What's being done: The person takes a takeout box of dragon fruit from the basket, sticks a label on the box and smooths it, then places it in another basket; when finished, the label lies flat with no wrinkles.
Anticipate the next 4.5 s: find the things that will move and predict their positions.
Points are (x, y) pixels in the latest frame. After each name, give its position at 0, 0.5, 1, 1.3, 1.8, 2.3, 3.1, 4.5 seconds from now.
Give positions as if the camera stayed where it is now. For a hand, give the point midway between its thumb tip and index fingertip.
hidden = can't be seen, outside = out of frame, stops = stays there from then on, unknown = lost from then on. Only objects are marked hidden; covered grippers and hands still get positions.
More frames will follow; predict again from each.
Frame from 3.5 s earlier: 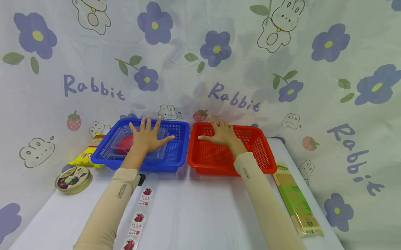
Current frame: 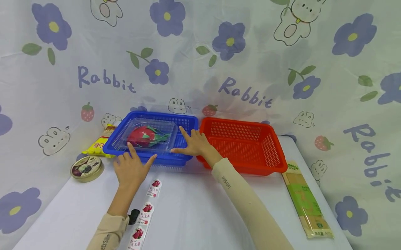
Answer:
right hand: (172, 139) (167, 139) (166, 140) (164, 141) (163, 142) (163, 142) (163, 142) (161, 138)

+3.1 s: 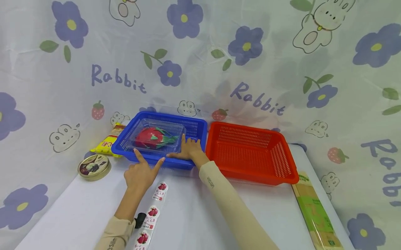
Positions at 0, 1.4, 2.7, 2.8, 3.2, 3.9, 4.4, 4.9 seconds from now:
right hand: (171, 145) (170, 140) (172, 132) (173, 132) (176, 133) (178, 133) stops

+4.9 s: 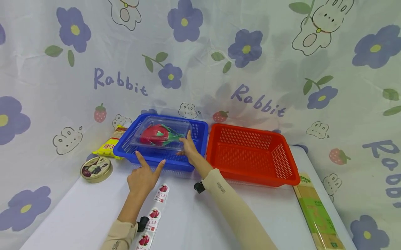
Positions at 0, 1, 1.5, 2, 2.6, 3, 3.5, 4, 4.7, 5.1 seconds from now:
clear takeout box of dragon fruit: (160, 133) (160, 132) (161, 132) (163, 133) (166, 133) (167, 135) (169, 136) (171, 136) stops
left hand: (144, 158) (144, 158) (144, 158) (144, 158) (144, 158) (144, 158) (145, 159) (145, 159) (140, 157) (141, 148)
right hand: (181, 134) (183, 135) (184, 135) (187, 136) (191, 136) (191, 139) (194, 139) (196, 140) (197, 142) (200, 142)

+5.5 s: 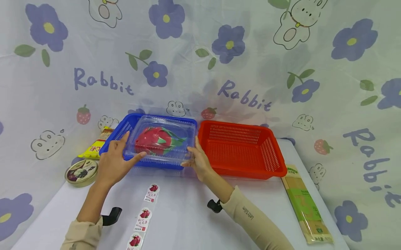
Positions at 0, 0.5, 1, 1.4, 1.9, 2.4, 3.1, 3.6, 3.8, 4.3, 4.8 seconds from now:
clear takeout box of dragon fruit: (160, 140) (159, 145) (159, 149) (160, 150) (161, 154) (164, 162) (172, 171) (178, 174) (181, 177) (186, 181) (189, 184)
left hand: (129, 143) (130, 147) (131, 149) (131, 151) (132, 156) (134, 165) (143, 174) (148, 178) (151, 179) (156, 183) (160, 187)
right hand: (188, 142) (188, 145) (189, 149) (188, 150) (185, 158) (187, 167) (196, 178) (202, 184) (205, 185) (209, 190) (212, 192)

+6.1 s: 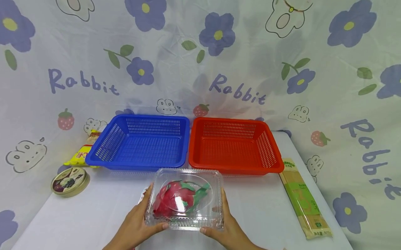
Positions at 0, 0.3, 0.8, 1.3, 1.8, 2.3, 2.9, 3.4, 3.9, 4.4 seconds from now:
white strip of fruit labels: (144, 194) (144, 194) (144, 194) (144, 194) (144, 194) (144, 194) (144, 194) (144, 194) (144, 194) (135, 219)
left hand: (156, 204) (157, 205) (157, 205) (158, 204) (158, 204) (150, 205) (135, 196) (137, 198) (140, 199) (143, 202)
right hand: (209, 208) (209, 208) (210, 208) (211, 207) (210, 206) (211, 207) (215, 208) stops

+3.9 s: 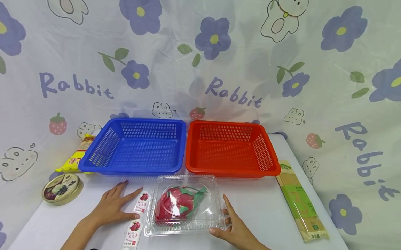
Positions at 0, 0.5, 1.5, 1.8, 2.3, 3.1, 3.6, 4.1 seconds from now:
white strip of fruit labels: (134, 226) (131, 226) (126, 209) (142, 206) (176, 207) (188, 214) (188, 214) (189, 221)
dragon fruit label sticker: (142, 201) (144, 205) (135, 193) (148, 195) (185, 195) (196, 199) (194, 203) (196, 201)
left hand: (135, 205) (139, 208) (123, 198) (135, 200) (173, 197) (187, 207) (189, 216) (188, 221)
right hand: (214, 212) (215, 214) (222, 202) (223, 196) (206, 197) (189, 203) stops

